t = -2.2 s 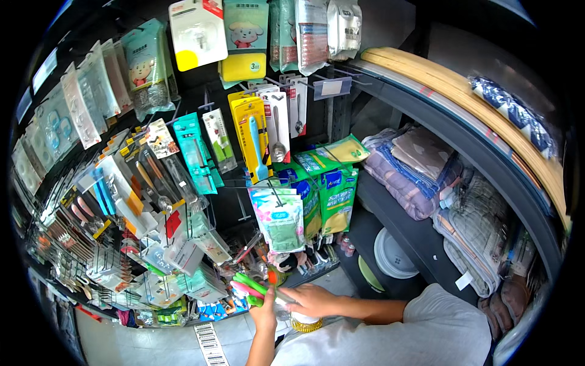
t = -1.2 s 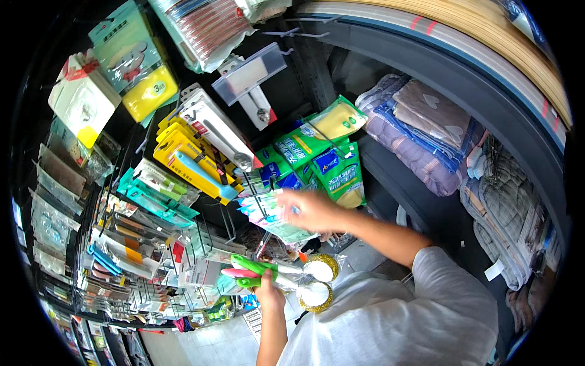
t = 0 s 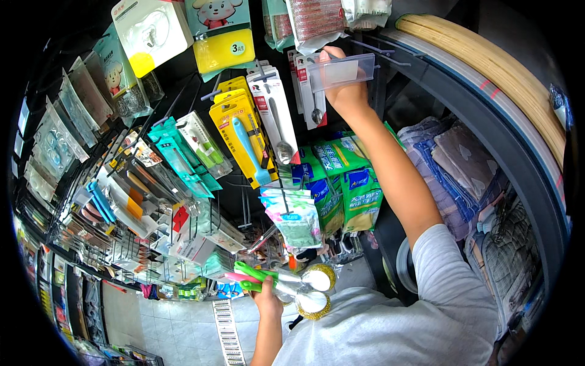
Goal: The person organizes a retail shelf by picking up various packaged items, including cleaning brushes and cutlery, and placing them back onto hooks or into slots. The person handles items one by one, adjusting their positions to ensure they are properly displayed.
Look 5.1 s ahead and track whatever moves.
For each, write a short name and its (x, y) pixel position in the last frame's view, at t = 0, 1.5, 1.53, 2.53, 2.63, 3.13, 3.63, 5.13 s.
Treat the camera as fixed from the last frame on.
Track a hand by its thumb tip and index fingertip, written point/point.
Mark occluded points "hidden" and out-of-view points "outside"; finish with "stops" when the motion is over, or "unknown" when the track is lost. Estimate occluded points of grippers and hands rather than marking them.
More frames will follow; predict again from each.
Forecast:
green-handled gold scouring brush: (287, 276) (284, 283) (284, 280) (257, 282) (256, 281) (254, 281) (253, 284) (248, 289)
green-handled gold scouring brush: (281, 286) (278, 292) (278, 289) (251, 290) (251, 289) (248, 290) (248, 292) (242, 297)
pink-handled steel scouring brush: (259, 283) (257, 291) (256, 287) (230, 286) (230, 285) (228, 286) (226, 288) (221, 294)
green-handled gold scouring brush: (269, 290) (268, 296) (268, 294) (241, 293) (240, 292) (238, 293) (236, 295) (233, 300)
display hook with clear label holder: (341, 70) (321, 76) stops
yellow packs of blue spoons: (243, 135) (243, 135) (243, 135) (240, 136) (239, 135) (235, 138) (232, 142) (227, 146)
white and red packs of steel spoons: (310, 94) (284, 78) stops
left hand: (268, 277)/(263, 270) (267, 284)/(260, 279) (267, 284)/(260, 279) (239, 282)/(235, 275) (239, 281)/(235, 275) (237, 282)/(231, 275) (237, 285)/(231, 277) (232, 290)/(228, 284)
right hand: (320, 58)/(323, 53) (315, 90)/(323, 77) (311, 103)/(317, 92) (219, 82)/(238, 81) (220, 82)/(236, 82) (215, 85)/(228, 85) (208, 92)/(222, 87) (164, 109)/(189, 109)

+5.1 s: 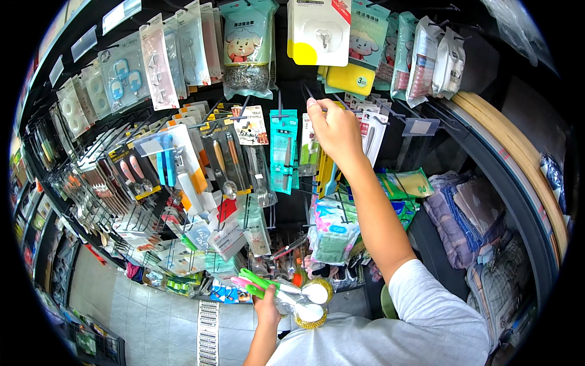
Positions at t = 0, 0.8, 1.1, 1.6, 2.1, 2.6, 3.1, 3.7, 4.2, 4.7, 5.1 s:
green-handled gold scouring brush: (289, 288) (284, 287) (284, 287) (284, 289) (283, 290) (282, 290) (284, 289) (282, 289) (308, 273) (350, 273) (372, 260)
green-handled gold scouring brush: (281, 295) (276, 296) (276, 298) (276, 298) (276, 300) (274, 299) (275, 298) (274, 298) (293, 284) (332, 284) (351, 273)
pink-handled steel scouring brush: (259, 289) (257, 290) (256, 291) (255, 292) (254, 294) (254, 294) (255, 292) (253, 293) (277, 272) (323, 267) (342, 258)
green-handled gold scouring brush: (270, 297) (265, 298) (264, 299) (264, 300) (263, 302) (262, 302) (263, 300) (261, 300) (283, 282) (326, 276) (348, 269)
display hook with clear label holder: (420, 126) (420, 126) (420, 126) (420, 126) (420, 126) (416, 126) (413, 124) stops
white and red packs of steel spoons: (370, 137) (369, 144) (371, 142) (368, 141) (357, 141) (356, 147) stops
white and red packs of steel spoons: (382, 112) (382, 112) (382, 112) (382, 112) (382, 112) (379, 129) (376, 129) (369, 127) (372, 139) stops
left hand: (272, 287)/(267, 281) (265, 285)/(260, 280) (266, 287)/(260, 280) (264, 289)/(259, 282) (263, 289)/(258, 282) (264, 290)/(257, 284) (264, 287)/(260, 282) (262, 288)/(258, 281) (291, 272)/(282, 262) (334, 268)/(328, 259) (356, 261)/(346, 247)
right hand: (313, 102)/(319, 111) (380, 137)/(392, 131) (370, 127)/(382, 118) (375, 104)/(376, 103) (366, 109)/(370, 106) (391, 116)/(402, 111) (397, 107)/(397, 105) (383, 113)/(390, 105) (374, 223)/(371, 222) (422, 137)/(433, 126) (385, 230)/(385, 227)

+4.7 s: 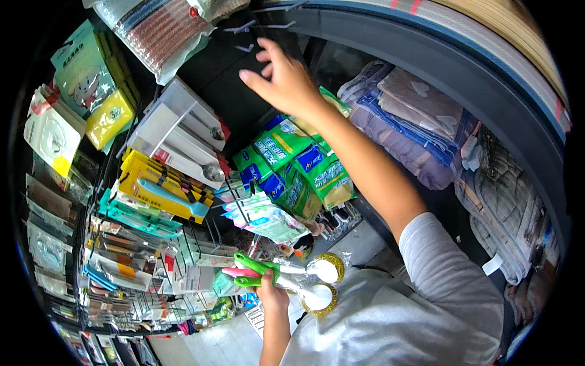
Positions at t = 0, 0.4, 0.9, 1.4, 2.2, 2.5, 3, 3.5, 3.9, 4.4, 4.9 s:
green-handled gold scouring brush: (288, 269) (292, 257) (305, 219) (299, 145) (254, 85) stops
green-handled gold scouring brush: (284, 282) (286, 271) (294, 267) (294, 271) (292, 272) (299, 256) (296, 127) (272, 97) (267, 86) stops
pink-handled steel scouring brush: (259, 275) (261, 267) (277, 261) (276, 264) (273, 268) (281, 255) (252, 263) (269, 261) (279, 250) (292, 133) (282, 95)
green-handled gold scouring brush: (267, 283) (274, 275) (286, 270) (283, 273) (282, 276) (289, 266) (253, 275) (270, 270) (281, 261) (281, 264) (285, 265)
left hand: (269, 272)/(263, 262) (276, 263)/(263, 250) (291, 258)/(284, 250) (287, 262)/(279, 252) (284, 261)/(275, 254) (285, 249)/(282, 245) (239, 261)/(248, 254) (260, 256)/(266, 249) (273, 248)/(272, 231) (270, 252)/(274, 236) (278, 253)/(286, 242)
right hand: (247, 79)/(265, 45) (276, 227)/(281, 217) (308, 232)/(316, 224) (301, 151)/(300, 147) (273, 134)/(276, 122) (281, 244)/(286, 243) (280, 103)/(277, 112) (257, 70)/(256, 76) (291, 243)/(288, 237) (294, 136)/(282, 139) (282, 96)/(280, 95)

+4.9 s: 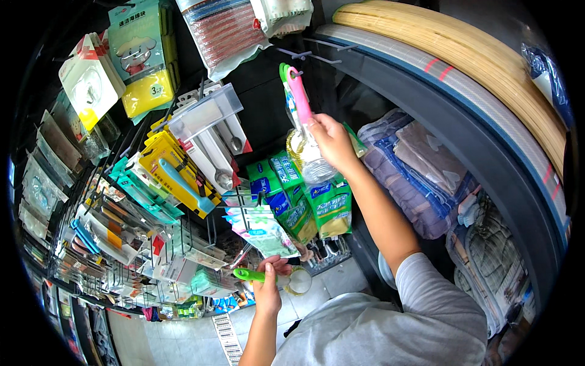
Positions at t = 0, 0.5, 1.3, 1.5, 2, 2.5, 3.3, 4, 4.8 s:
pink-handled steel scouring brush: (308, 124) (294, 125) stops
green-handled gold scouring brush: (271, 278) (289, 246) (315, 128) (310, 126) (315, 130) stops
gray double-prong metal hook: hidden hidden hidden hidden hidden hidden (233, 192) (260, 220) (300, 230)
left hand: (268, 265)/(277, 258) (283, 252)/(275, 230) (295, 273)/(289, 257) (289, 278)/(284, 265) (301, 285)/(300, 276) (305, 274)/(306, 266) (237, 210)/(239, 187) (264, 238)/(273, 220) (275, 189)/(284, 184)
right hand: (307, 125)/(306, 123) (290, 254)/(290, 240) (311, 132)/(321, 117) (317, 131)/(329, 108) (393, 334)/(399, 350) (414, 342)/(421, 357) (344, 295)/(339, 285) (338, 291)/(333, 283) (334, 284)/(322, 279)

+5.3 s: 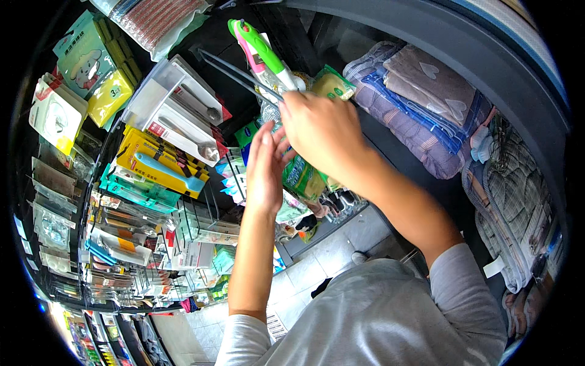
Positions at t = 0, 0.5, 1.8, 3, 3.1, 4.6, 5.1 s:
gray double-prong metal hook: (245, 77) (210, 47) hidden hidden hidden hidden hidden
left hand: (264, 135)/(278, 123) (301, 241)/(306, 234) (319, 254)/(323, 249) (319, 252)/(324, 247) (319, 252)/(325, 246) (322, 249)/(326, 246) (320, 247)/(324, 245)
right hand: (290, 111)/(297, 111) (230, 69)/(233, 66) unknown

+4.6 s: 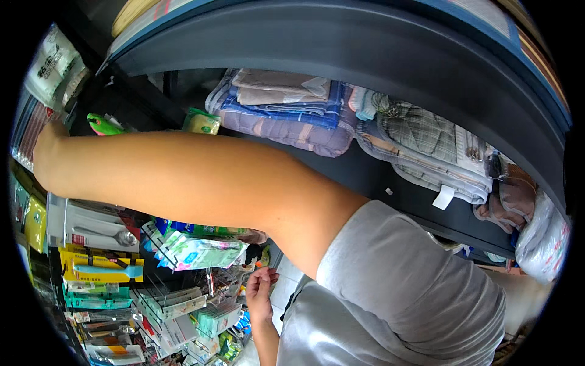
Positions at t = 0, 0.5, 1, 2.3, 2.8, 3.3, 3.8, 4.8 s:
steel whisk: hidden hidden hidden (197, 251) (102, 201) (109, 182) stops
steel whisk with blue tag: hidden hidden hidden (221, 240) (236, 219) (253, 218) (128, 204) (115, 176)
left hand: (265, 275)/(267, 270) (263, 274)/(266, 270) (267, 262)/(270, 257) (201, 248)/(203, 237) (98, 195)/(104, 181) (99, 170)/(107, 165) (128, 215)/(113, 208) (248, 292)/(249, 288)
right hand: (70, 184)/(63, 175) (211, 188)/(216, 177) (392, 75)/(397, 74) (224, 255)/(215, 248) (231, 228)/(233, 232) (248, 227)/(244, 223) (118, 194)/(118, 208) (300, 140)/(299, 116)

